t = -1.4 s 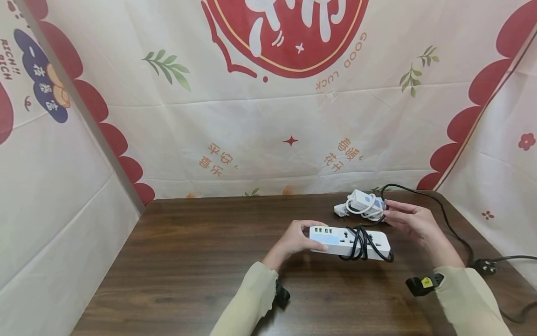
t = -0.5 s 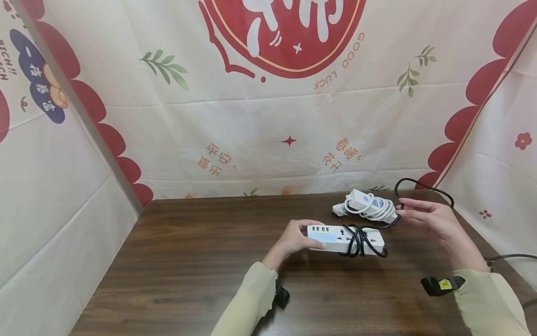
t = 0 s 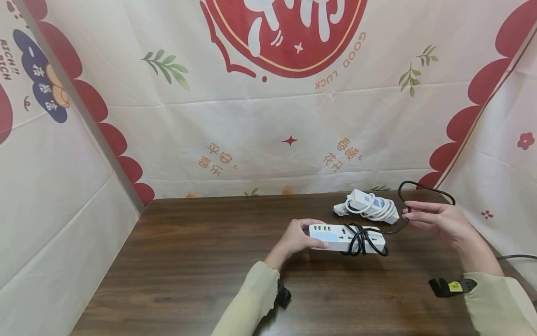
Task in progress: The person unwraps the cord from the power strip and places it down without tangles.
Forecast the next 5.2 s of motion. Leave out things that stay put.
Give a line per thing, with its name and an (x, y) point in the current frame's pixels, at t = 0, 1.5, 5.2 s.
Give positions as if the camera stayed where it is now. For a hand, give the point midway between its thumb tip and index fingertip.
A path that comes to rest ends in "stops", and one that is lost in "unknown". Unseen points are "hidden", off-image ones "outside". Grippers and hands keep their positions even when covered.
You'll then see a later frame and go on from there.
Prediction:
right hand: (416, 210) (417, 232) unknown

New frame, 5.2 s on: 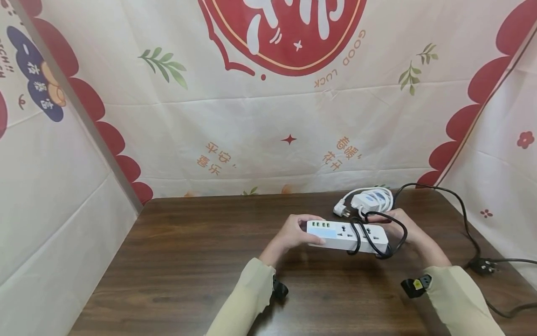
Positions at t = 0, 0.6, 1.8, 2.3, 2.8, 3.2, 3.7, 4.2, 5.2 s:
white power strip with black cord: (347, 236) (345, 235) (346, 228) (348, 225) (349, 224) (349, 226) stops

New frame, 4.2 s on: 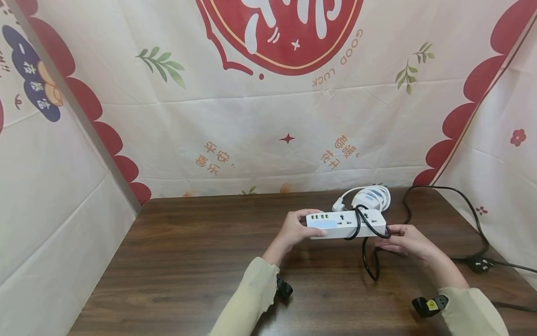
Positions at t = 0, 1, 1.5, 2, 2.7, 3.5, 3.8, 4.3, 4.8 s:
right hand: (388, 235) (377, 229) unknown

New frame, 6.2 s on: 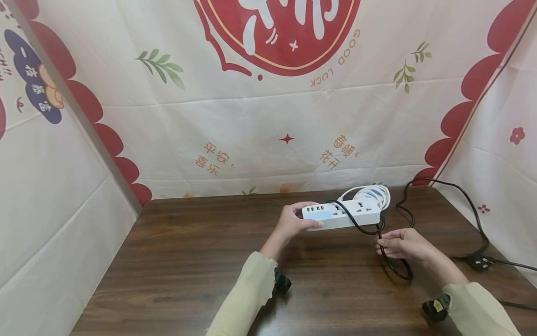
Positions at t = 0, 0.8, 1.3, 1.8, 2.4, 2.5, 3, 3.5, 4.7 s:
white power strip with black cord: (341, 215) (341, 225) (341, 225) (341, 226) (341, 229) (341, 229) (340, 229) (339, 228) (336, 225)
right hand: (385, 242) (398, 225) (397, 219) (382, 214) (384, 207) (385, 206) (402, 199) (425, 203) (460, 220)

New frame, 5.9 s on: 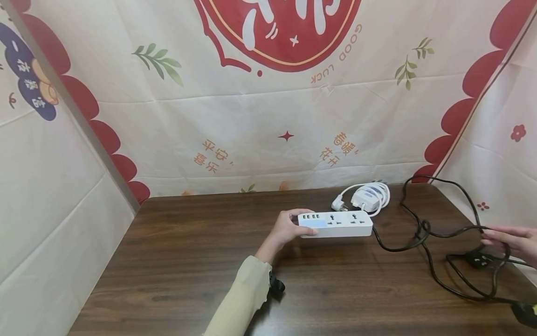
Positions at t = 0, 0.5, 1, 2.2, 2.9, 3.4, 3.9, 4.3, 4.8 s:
white power strip with black cord: (335, 224) (335, 224) (337, 221) (337, 219) (348, 223) stops
left hand: (324, 223) (324, 223) (326, 221) (328, 218) (336, 222) (339, 223) (340, 228) (340, 227) (353, 212)

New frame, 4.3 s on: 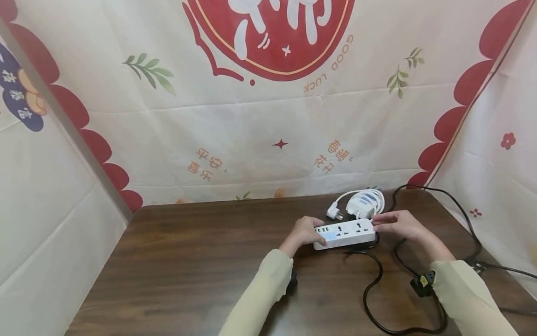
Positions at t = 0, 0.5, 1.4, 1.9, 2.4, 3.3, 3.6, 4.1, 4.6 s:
white and blue power strip with white cord: (364, 203) (364, 203) (367, 203) (366, 200) (361, 191) (360, 188) (356, 191) (357, 202) (356, 196)
left hand: (335, 235) (347, 219) (372, 210) (369, 208) (356, 194) (338, 184) (344, 192) (342, 184) (348, 188)
right hand: (382, 223) (393, 209) (387, 196) (389, 195) (391, 188) (389, 180) (385, 183) (387, 194) (383, 189)

